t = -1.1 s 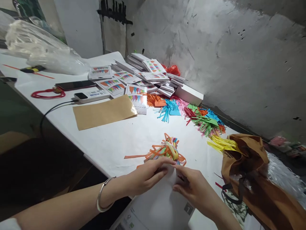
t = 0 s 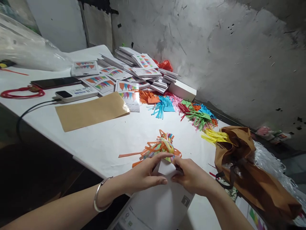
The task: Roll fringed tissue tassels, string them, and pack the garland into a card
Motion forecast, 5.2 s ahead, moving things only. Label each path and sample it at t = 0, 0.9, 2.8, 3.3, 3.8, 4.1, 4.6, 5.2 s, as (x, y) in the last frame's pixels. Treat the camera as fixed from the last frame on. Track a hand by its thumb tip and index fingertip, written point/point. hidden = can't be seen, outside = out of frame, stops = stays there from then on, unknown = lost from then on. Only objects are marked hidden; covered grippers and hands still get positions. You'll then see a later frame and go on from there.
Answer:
white printed garland box: (155, 204) (159, 196) (146, 208) (140, 206) (94, 185) (40, 164) (47, 149) (41, 143)
brown glossy sticker sheet: (92, 111) (92, 111) (92, 111) (92, 111) (92, 111) (92, 111) (78, 112) (98, 118)
left hand: (168, 179)/(173, 157) (167, 168)/(172, 157) (154, 173)/(155, 177) (143, 185)/(143, 195) (99, 141)/(104, 148) (49, 121)/(50, 133) (70, 112)/(71, 122) (82, 106)/(90, 99)
right hand: (175, 180)/(173, 173) (172, 183)/(178, 182) unknown

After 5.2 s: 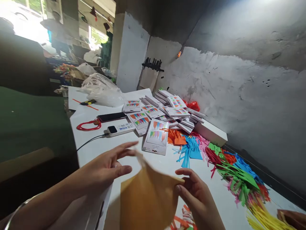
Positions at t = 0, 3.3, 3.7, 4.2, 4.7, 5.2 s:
white printed garland box: (86, 214) hidden outside outside outside outside
brown glossy sticker sheet: (148, 198) (153, 210) (153, 213) (151, 219) (155, 227) outside
right hand: (180, 181)/(176, 173) (186, 203)/(188, 190) (182, 209)/(182, 197) (179, 210)/(178, 205) (176, 214)/(176, 195) (167, 221)/(161, 228)

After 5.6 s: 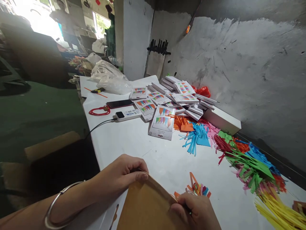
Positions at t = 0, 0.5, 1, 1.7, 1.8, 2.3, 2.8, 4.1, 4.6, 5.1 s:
white printed garland box: (108, 217) (100, 205) (100, 204) (101, 206) (100, 205) (102, 199) (104, 202) (106, 199) (121, 199) outside
brown glossy sticker sheet: (147, 210) (144, 199) (145, 202) (145, 202) (145, 202) (142, 196) (144, 197) (146, 194) (160, 162) (148, 173)
left hand: (150, 175)/(145, 184) (145, 167)/(146, 164) (144, 172)/(146, 166) (145, 168)/(143, 171) (144, 170)/(145, 165) (144, 162)/(138, 169) (146, 166)/(142, 171) (148, 157)/(143, 163) (159, 135)/(156, 124) (160, 208)/(157, 194)
right hand: (173, 204)/(176, 211) (181, 197)/(183, 208) (177, 192)/(177, 200) (176, 190)/(175, 198) (176, 189)/(175, 199) (175, 189)/(172, 199) (178, 188)/(174, 194) (184, 190)/(179, 188) (178, 196)/(195, 166) outside/(226, 208)

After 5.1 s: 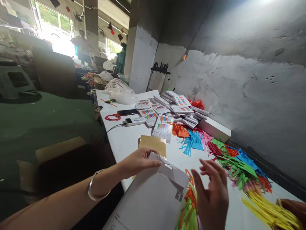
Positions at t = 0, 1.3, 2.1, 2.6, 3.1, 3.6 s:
white printed garland box: (151, 201) (164, 225) (164, 218) (164, 187) (164, 169) (164, 156)
multicolored tassel bundle: (189, 208) (189, 208) (189, 208) (189, 208) (178, 207) (202, 214)
left hand: (164, 163)/(161, 163) (181, 190)/(176, 190) (180, 185)/(175, 186) unknown
right hand: (193, 172)/(199, 162) (182, 202)/(191, 198) (180, 201)/(189, 180) unknown

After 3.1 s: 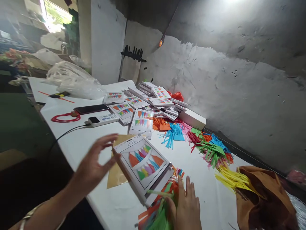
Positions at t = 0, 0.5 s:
white printed garland box: (144, 173) (144, 158)
multicolored tassel bundle: (163, 208) (186, 205)
right hand: (168, 195)/(175, 179) (185, 212)/(183, 191)

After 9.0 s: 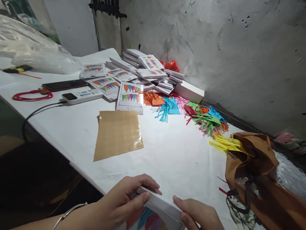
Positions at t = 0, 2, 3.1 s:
white printed garland box: (151, 216) (155, 216) (137, 218)
left hand: (150, 192)/(158, 191) (157, 194)/(163, 189) (150, 192)/(157, 194)

